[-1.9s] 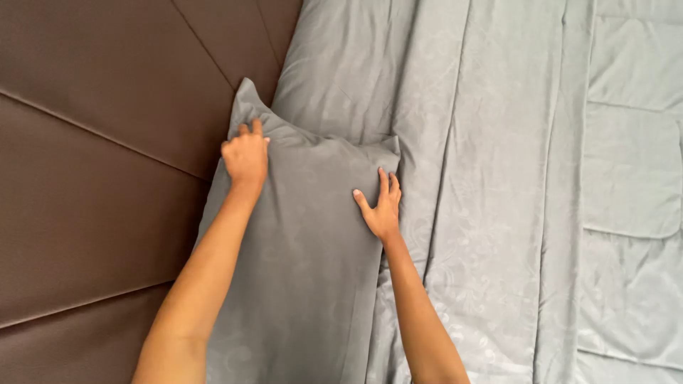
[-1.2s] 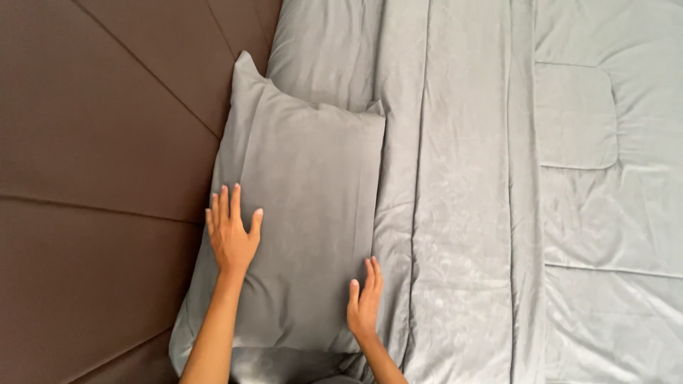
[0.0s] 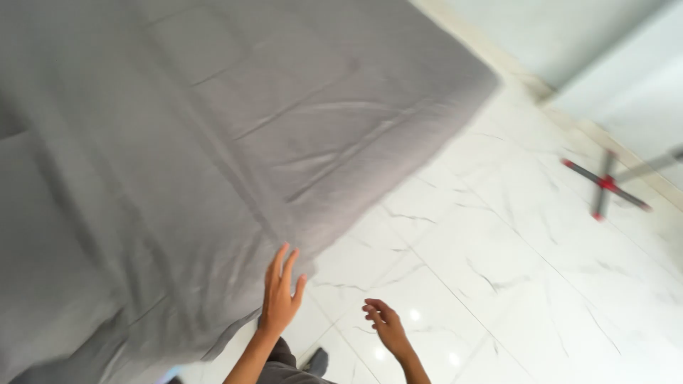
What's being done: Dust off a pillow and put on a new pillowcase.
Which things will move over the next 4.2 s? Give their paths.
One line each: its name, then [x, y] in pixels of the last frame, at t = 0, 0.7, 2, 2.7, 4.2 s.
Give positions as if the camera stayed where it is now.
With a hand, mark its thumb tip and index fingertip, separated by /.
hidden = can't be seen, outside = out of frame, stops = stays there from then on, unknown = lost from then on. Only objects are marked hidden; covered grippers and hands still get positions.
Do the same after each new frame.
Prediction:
left hand: [304, 275]/[295, 251] [350, 357]/[368, 348] outside outside unknown
right hand: [370, 306]/[366, 301] outside outside unknown

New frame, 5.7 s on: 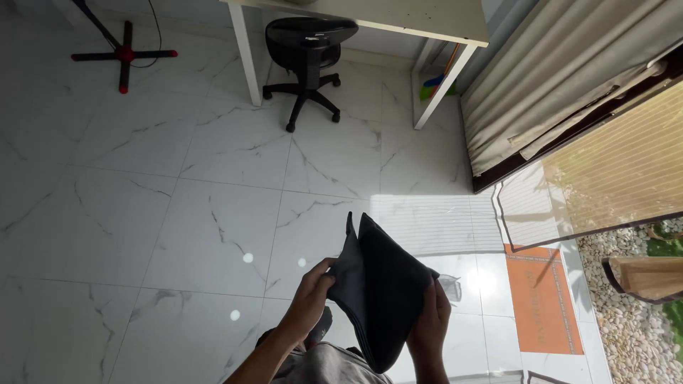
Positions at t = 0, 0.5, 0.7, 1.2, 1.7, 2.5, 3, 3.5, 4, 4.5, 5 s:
dark grey pillowcase: [384, 290] [418, 178] [419, 137] outside [389, 41] [401, 3] outside outside [397, 2] [394, 5] [414, 2]
left hand: [330, 278]/[347, 266] [353, 169]/[356, 163] [367, 117]/[373, 119] outside [355, 61]/[348, 55] [359, 16]/[359, 0] outside outside [378, 39]/[373, 40] [376, 31]/[369, 30] [375, 28]/[369, 27]
right hand: [429, 281]/[410, 276] [480, 167]/[467, 166] [473, 124]/[461, 126] outside [433, 63]/[433, 70] outside outside outside [411, 29]/[409, 32] [400, 36]/[399, 37] [482, 26]/[488, 27]

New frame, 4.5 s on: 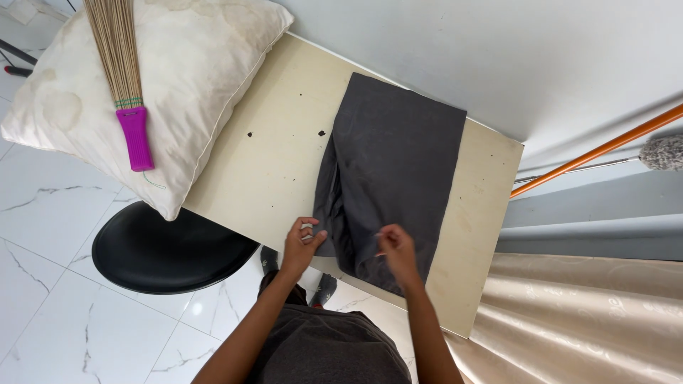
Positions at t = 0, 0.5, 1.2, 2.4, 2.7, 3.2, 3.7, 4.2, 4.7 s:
dark grey pillowcase: [390, 179] [424, 194] [458, 226] outside outside [440, 147] [414, 186] [421, 187] [410, 174]
left hand: [325, 234]/[319, 224] [320, 237]/[315, 227] [347, 223]/[365, 176] outside outside [295, 130]/[318, 123] [270, 191]/[289, 186] [321, 206]/[319, 183] [323, 205]/[320, 181]
right hand: [379, 235]/[378, 235] [535, 281]/[546, 288] [429, 320]/[424, 307] outside outside [526, 250]/[521, 242] [467, 294]/[465, 285] [461, 266]/[474, 255] [452, 253]/[471, 240]

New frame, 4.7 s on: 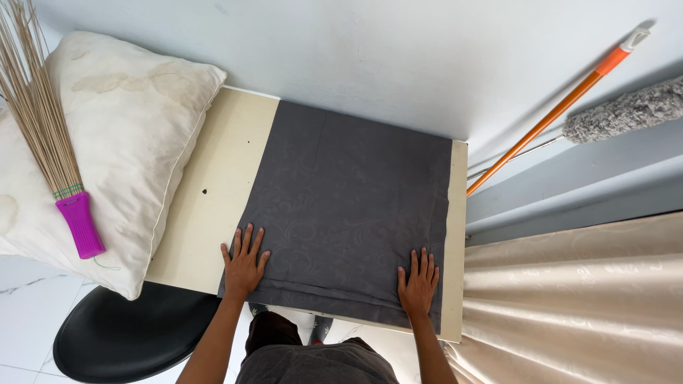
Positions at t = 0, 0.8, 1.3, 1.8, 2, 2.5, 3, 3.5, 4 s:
stained white pillow: [107, 155] [107, 155] [96, 192] [135, 175] [197, 184] [326, 223] [311, 230] [290, 227] [294, 223]
stick broom with purple handle: [48, 144] [48, 144] [58, 165] outside outside [275, 210] [433, 302] [403, 311] [385, 289]
left hand: [269, 251]/[261, 228] [82, 288]/[46, 297] [89, 251]/[67, 289] [122, 235]/[132, 226] [165, 234]/[176, 219] [243, 251]/[233, 235] [242, 256]/[231, 252] [241, 265]/[235, 258] [247, 294]/[246, 294]
right hand: [401, 266]/[415, 249] [277, 230]/[277, 224] [133, 251]/[144, 223] [75, 254]/[74, 224] [128, 276]/[135, 257] [293, 343]/[323, 320] outside outside outside

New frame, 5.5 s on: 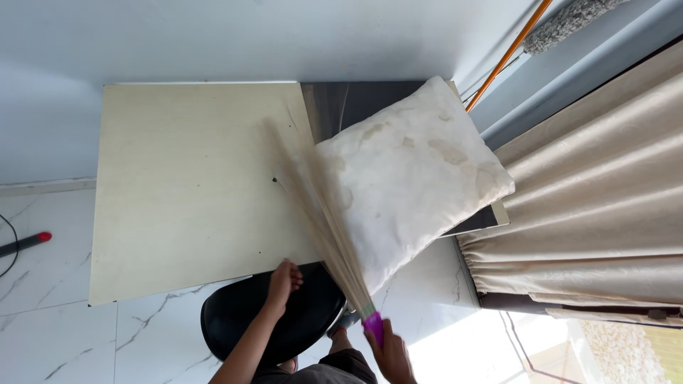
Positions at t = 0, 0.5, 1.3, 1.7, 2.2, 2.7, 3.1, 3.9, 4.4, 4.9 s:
stained white pillow: [400, 181] [400, 181] [388, 186] [390, 185] [412, 172] [427, 169] [426, 174] [390, 169] stops
stick broom with purple handle: [329, 235] [349, 236] [523, 208] [503, 165] [554, 132] [550, 123] [429, 164] [300, 171] [199, 177] [193, 191]
left hand: [288, 261]/[298, 272] [290, 249]/[296, 249] [342, 271]/[316, 247] [334, 273]/[307, 244] [333, 262]/[310, 247] [339, 259]/[311, 253] [343, 263]/[322, 253] [344, 267]/[334, 255] [240, 278]/[240, 272] [260, 251]/[258, 246]
right hand: [374, 328]/[383, 320] [385, 349]/[395, 341] [474, 321]/[470, 329] [500, 261]/[500, 268] [544, 251]/[535, 258] [530, 263]/[526, 269] [501, 243]/[510, 239] unknown

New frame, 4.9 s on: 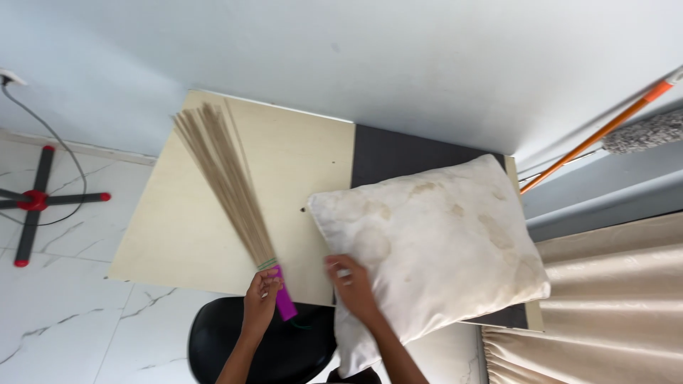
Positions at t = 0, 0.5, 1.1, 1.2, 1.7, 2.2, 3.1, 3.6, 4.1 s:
stained white pillow: [427, 251] [417, 254] [528, 152] [527, 168] [466, 217] [422, 219] [422, 219] [422, 219] [445, 219]
stick broom with purple handle: [237, 203] [239, 199] [239, 199] [239, 199] [239, 199] [239, 199] [556, 266] [318, 189] [574, 303]
left hand: [277, 278]/[277, 271] [327, 224]/[289, 230] [357, 173]/[333, 149] [348, 194]/[330, 170] [331, 260]/[321, 251] [319, 306]/[320, 300] [298, 283]/[303, 279] [309, 279]/[309, 275] [330, 260]/[319, 261]
right hand: [332, 267]/[330, 257] [490, 200]/[503, 205] [581, 202]/[581, 206] [572, 228]/[574, 233] [542, 305]/[542, 297] [277, 275]/[293, 255] [419, 314]/[441, 305] [339, 364]/[363, 335] [462, 377]/[477, 379]

